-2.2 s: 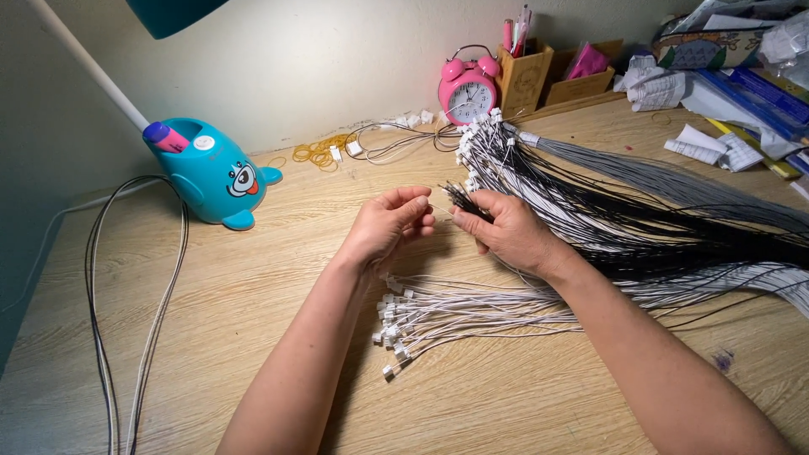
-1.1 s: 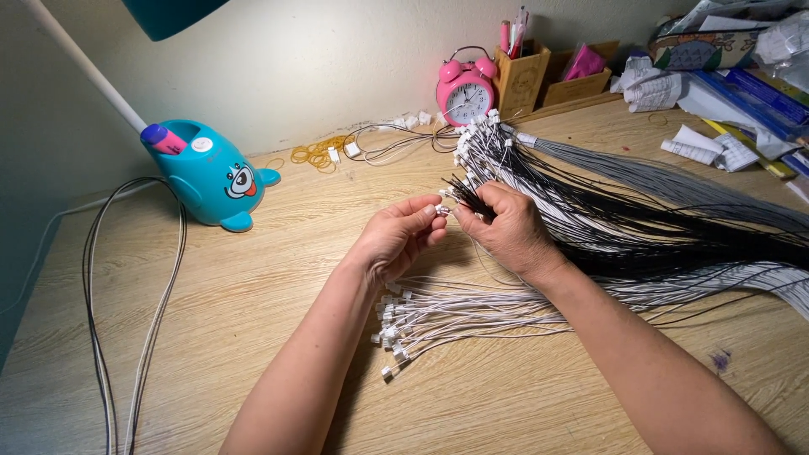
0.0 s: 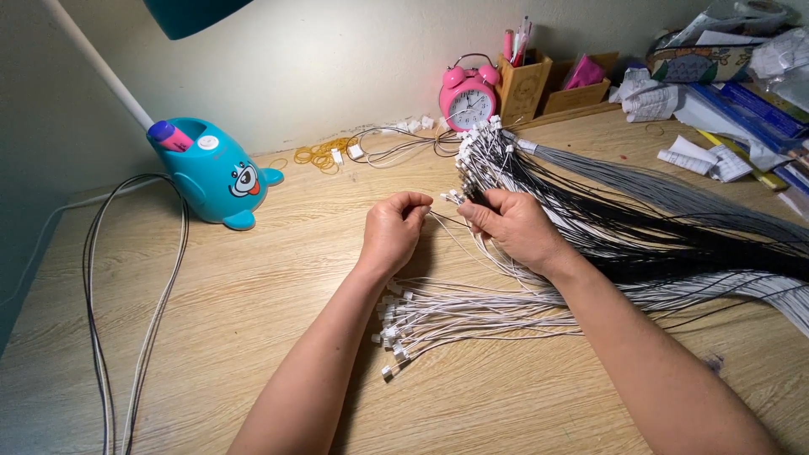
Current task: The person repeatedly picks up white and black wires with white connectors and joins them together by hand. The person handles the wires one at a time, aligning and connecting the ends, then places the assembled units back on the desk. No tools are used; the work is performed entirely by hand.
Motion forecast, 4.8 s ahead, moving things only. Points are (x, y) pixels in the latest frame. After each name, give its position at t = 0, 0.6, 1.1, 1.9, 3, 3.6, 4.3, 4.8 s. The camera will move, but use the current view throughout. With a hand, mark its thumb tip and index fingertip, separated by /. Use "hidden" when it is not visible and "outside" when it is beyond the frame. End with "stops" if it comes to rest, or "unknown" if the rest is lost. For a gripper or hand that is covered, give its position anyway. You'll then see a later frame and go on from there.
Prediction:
white wire with connector: (471, 250) (483, 258) (485, 261) hidden hidden hidden hidden hidden
white wire with connector: hidden hidden hidden (462, 293) (488, 264) (485, 257) (483, 263) (481, 265)
left hand: (426, 208)/(431, 201) (454, 209)/(450, 208) (450, 210)/(449, 211) (412, 292)/(406, 284) (426, 201)/(433, 203) (434, 214)/(433, 206) (437, 219)/(439, 211) (436, 220)/(440, 212)
right hand: (460, 204)/(471, 224) (449, 222)/(461, 239) (458, 213)/(464, 222) (446, 233)/(451, 244) (450, 223)/(454, 233) (455, 215)/(457, 219) (448, 220)/(460, 234) (452, 219)/(467, 235)

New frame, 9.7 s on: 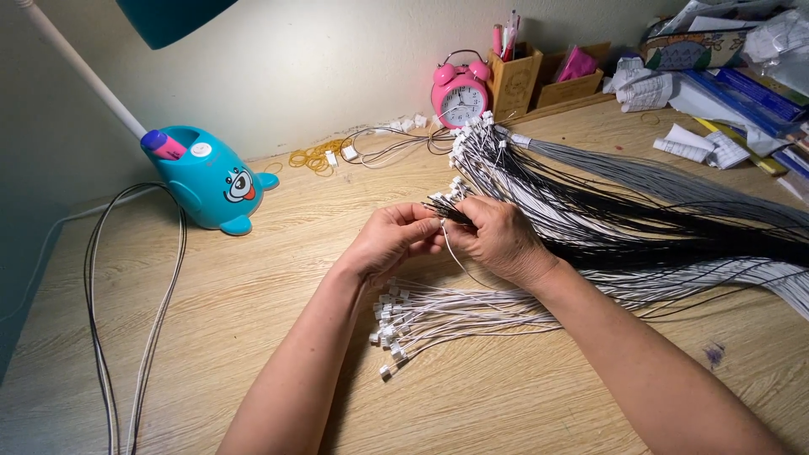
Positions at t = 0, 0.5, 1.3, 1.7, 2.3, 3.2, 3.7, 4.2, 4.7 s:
white wire with connector: hidden hidden hidden hidden (452, 291) (467, 262) stops
left hand: (443, 220)/(441, 218) (422, 217)/(424, 209) (439, 200)/(436, 194) (437, 219)/(435, 218) (397, 289)/(395, 278) (428, 221)/(429, 216) (433, 214)/(433, 206) stops
right hand: (449, 224)/(456, 222) (465, 192)/(469, 207) (449, 213)/(455, 230) (445, 216)/(452, 209) (445, 230)/(450, 231) (449, 210)/(453, 218) (457, 208)/(463, 218) (454, 212)/(466, 220) (456, 214)/(469, 221)

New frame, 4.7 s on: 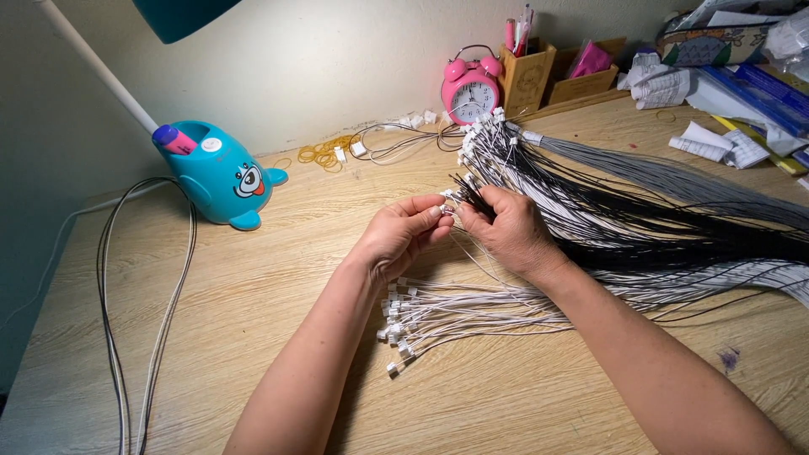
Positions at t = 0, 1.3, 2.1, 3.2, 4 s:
left hand: (440, 209)/(443, 200) (459, 201)/(457, 193) (420, 243)/(422, 236) (428, 211)/(427, 211) (443, 207)/(444, 201)
right hand: (465, 211)/(477, 218) (452, 204)/(468, 229) (452, 231)/(460, 232) (456, 220)/(460, 226) (461, 210)/(467, 214)

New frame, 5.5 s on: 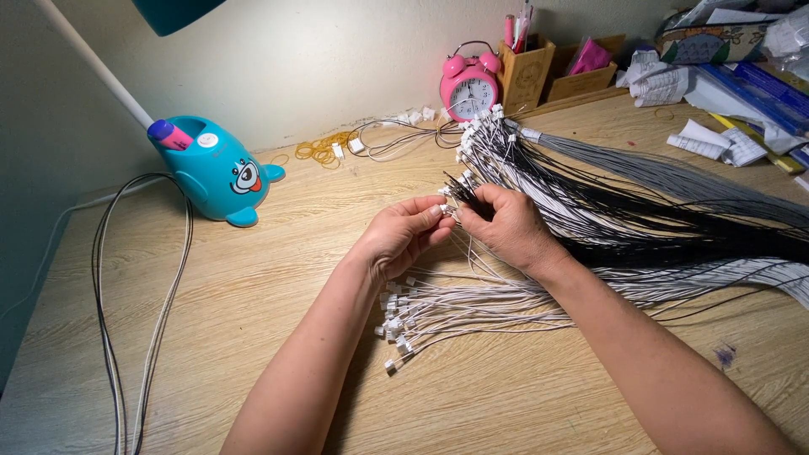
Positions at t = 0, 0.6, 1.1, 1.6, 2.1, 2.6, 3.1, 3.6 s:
left hand: (440, 207)/(444, 201) (444, 207)/(446, 200) (450, 212)/(451, 204) (448, 204)/(450, 195) (451, 207)/(452, 198) (443, 205)/(443, 197) (452, 195)/(447, 191) (429, 229)/(428, 226)
right hand: (462, 212)/(469, 216) (462, 211)/(470, 216) (462, 212)/(469, 218) (461, 208)/(467, 214) (458, 208)/(462, 219) (460, 203)/(466, 215) (458, 207)/(462, 215) (450, 220)/(454, 224)

